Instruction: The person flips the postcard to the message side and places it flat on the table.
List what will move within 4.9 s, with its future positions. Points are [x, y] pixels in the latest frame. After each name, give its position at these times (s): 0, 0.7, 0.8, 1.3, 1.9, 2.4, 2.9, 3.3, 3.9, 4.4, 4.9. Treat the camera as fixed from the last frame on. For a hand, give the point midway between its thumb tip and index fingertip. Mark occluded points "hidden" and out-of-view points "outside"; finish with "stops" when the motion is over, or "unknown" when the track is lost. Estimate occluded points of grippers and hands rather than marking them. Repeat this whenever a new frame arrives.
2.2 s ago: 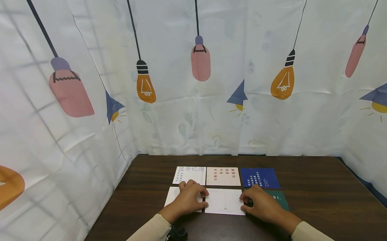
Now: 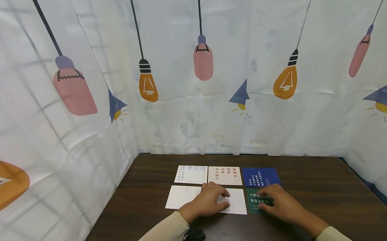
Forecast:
left hand: [224, 204] [232, 204] [233, 204] [238, 203] [243, 203] [244, 201] stops
right hand: [253, 204] [260, 203] [261, 203] [265, 201] [270, 203] [274, 203] [277, 202] stops

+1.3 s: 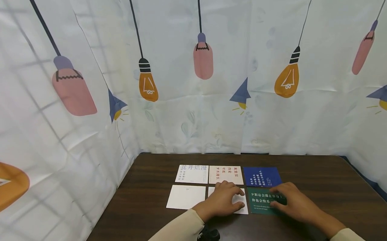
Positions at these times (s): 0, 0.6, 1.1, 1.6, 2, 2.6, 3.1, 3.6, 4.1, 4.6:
left hand: [239, 203] [244, 202] [246, 201] [246, 199] [246, 199] [246, 200] [246, 199] [246, 199] [246, 198] [247, 196]
right hand: [266, 201] [271, 203] [275, 202] [278, 202] [279, 202] [279, 201] [280, 201] [280, 200] [281, 200] [285, 198]

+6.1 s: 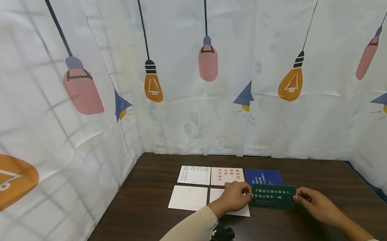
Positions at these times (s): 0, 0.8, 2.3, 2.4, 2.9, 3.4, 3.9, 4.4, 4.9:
left hand: [248, 198] [248, 196] [249, 199] [249, 199] [251, 201] [251, 203] [252, 206] [252, 208] [252, 210]
right hand: [292, 201] [292, 201] [291, 202] [290, 202] [290, 203] [289, 205] [289, 206] [288, 209] [288, 211]

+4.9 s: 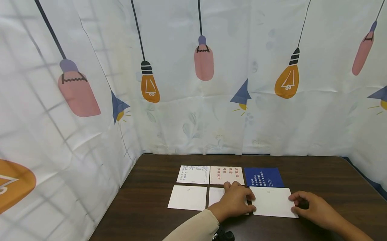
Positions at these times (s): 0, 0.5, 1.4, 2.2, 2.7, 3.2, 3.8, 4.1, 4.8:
left hand: [251, 208] [251, 207] [250, 205] [240, 202] [231, 200] [222, 198] [212, 194] [206, 193] [192, 187]
right hand: [287, 208] [286, 209] [285, 208] [273, 201] [265, 197] [256, 191] [247, 188] [244, 186] [237, 182]

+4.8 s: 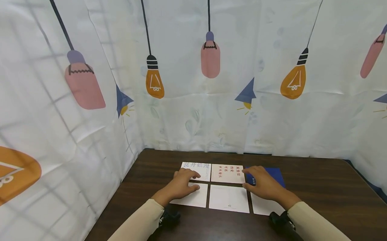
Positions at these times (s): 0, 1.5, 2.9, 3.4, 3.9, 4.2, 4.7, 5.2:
left hand: [194, 184] [175, 173] [175, 170] stops
right hand: [238, 181] [224, 175] [211, 173] [206, 172] [203, 172] stops

